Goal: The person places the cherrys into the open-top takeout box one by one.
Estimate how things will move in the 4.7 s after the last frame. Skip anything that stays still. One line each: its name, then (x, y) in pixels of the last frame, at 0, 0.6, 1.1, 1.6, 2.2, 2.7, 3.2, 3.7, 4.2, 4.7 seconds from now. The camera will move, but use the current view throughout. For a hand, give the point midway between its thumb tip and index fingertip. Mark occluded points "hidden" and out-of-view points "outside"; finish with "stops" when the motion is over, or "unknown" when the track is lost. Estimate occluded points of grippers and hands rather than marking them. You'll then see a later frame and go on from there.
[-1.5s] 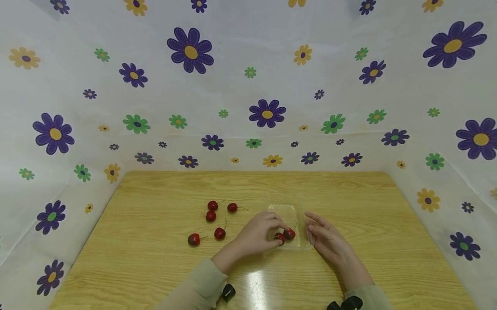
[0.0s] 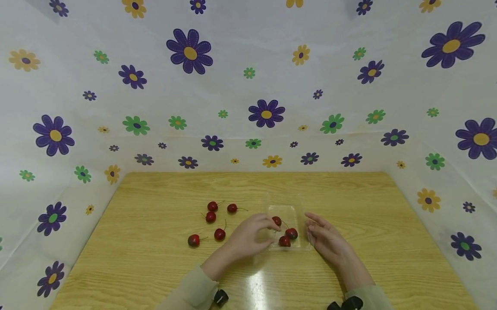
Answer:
left hand: (278, 233) (262, 230) (249, 229) (237, 227) (223, 227) (211, 226) (203, 229) (201, 235) (200, 237) (200, 238)

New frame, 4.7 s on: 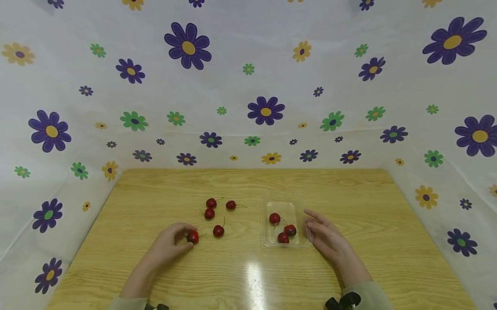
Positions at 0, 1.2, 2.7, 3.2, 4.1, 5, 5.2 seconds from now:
red cherry: (193, 237) (204, 226) (238, 221) (251, 220) (273, 226) (276, 231) (275, 239)
left hand: (198, 234) (209, 225) (242, 219) (254, 217) (276, 225) (278, 229) (278, 229)

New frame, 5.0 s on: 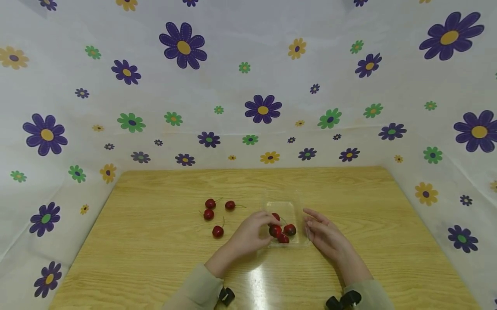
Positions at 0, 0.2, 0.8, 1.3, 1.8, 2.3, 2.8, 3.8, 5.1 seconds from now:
left hand: (278, 229) (278, 229) (278, 227) (270, 224) (256, 219) (238, 210) (223, 202) (211, 196) (214, 199)

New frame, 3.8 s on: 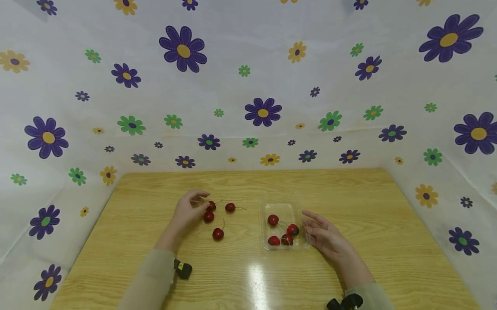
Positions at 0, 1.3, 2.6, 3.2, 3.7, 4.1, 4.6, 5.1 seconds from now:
red cherry: (210, 206) (211, 205) (211, 204) (216, 201) (223, 201) (231, 202) (244, 206) (254, 209)
left hand: (212, 198) (215, 201) (215, 200) (220, 197) (227, 197) (235, 200) (247, 203) (258, 206)

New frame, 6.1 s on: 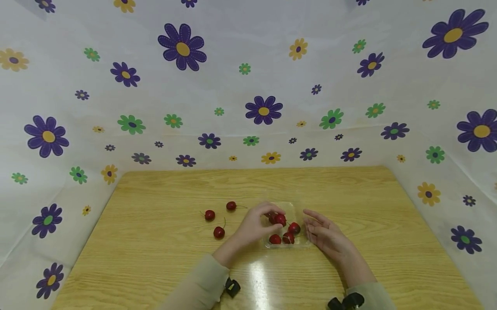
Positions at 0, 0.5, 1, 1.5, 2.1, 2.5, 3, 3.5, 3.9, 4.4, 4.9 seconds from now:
left hand: (284, 217) (285, 222) (286, 224) (286, 224) (283, 220) (280, 220) (272, 218) (263, 218) (255, 217) (242, 214) (229, 211)

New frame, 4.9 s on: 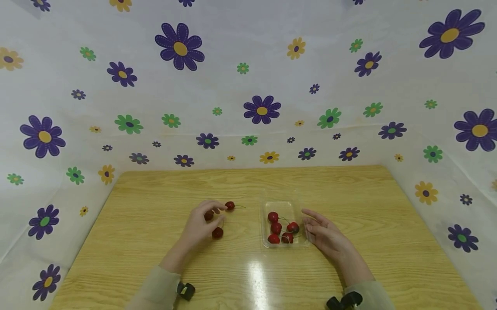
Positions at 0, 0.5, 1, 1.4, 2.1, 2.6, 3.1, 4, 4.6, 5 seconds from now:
red cherry: (208, 215) (208, 215) (208, 215) (208, 215) (208, 215) (208, 213) (208, 211) (222, 210) (233, 210) (242, 211)
left hand: (227, 211) (216, 207) (209, 206) (210, 209) (212, 213) (212, 211) (212, 209) (225, 208) (237, 208) (245, 208)

